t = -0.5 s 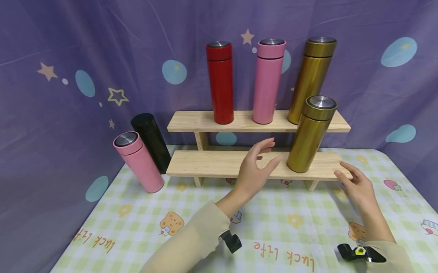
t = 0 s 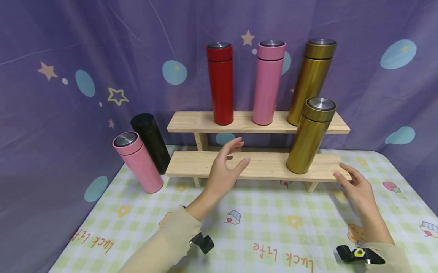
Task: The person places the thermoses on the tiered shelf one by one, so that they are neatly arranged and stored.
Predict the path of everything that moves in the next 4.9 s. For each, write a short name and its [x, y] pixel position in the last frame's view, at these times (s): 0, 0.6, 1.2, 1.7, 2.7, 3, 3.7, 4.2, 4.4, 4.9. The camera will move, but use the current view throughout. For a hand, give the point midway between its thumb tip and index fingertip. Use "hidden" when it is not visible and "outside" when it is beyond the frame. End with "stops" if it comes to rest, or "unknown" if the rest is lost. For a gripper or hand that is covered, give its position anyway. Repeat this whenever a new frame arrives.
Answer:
left hand: [241, 148] [206, 153] [183, 169] [160, 173] [129, 177] [123, 175] [129, 167] [133, 161] stops

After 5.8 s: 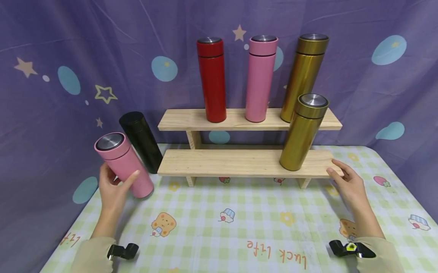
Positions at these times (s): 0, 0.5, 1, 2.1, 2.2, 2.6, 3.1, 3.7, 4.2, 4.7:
pink thermos: [125, 165] [121, 164] [128, 165] [170, 158] [174, 156] [188, 147] [204, 142] [226, 139] [240, 132] [251, 131]
left hand: [121, 164] [117, 164] [124, 164] [167, 157] [170, 156] [184, 148] [200, 143] [221, 139] [235, 132] [245, 129]

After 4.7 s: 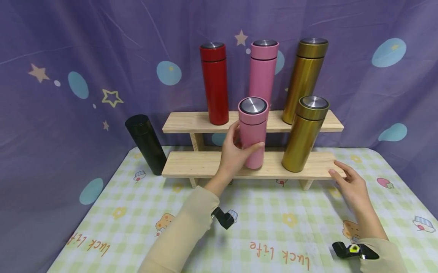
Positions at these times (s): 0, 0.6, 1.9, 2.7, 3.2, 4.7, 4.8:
pink thermos: [253, 133] [264, 134] stops
left hand: [247, 130] [258, 130] [257, 130] [237, 137] [214, 147] [150, 167] [147, 167]

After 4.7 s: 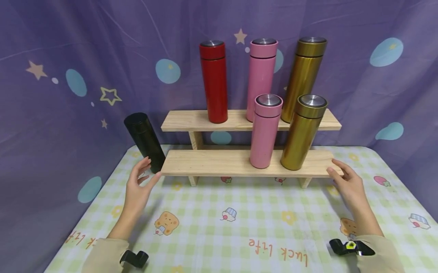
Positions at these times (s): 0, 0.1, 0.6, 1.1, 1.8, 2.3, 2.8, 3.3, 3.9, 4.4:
black thermos: [145, 143] [145, 143] [145, 143] [145, 143] [145, 143] [145, 143] [144, 143] [130, 140] [121, 135] [121, 130]
left hand: [149, 165] [146, 165] [138, 164] [132, 155] [140, 143] [142, 141] [140, 141] [126, 139] [118, 135] [119, 131]

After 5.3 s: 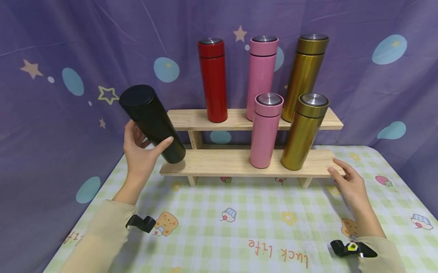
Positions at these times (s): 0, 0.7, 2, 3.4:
black thermos: [153, 124] [187, 120] [213, 123] [219, 129]
left hand: [152, 127] [184, 122] [208, 123] [212, 126]

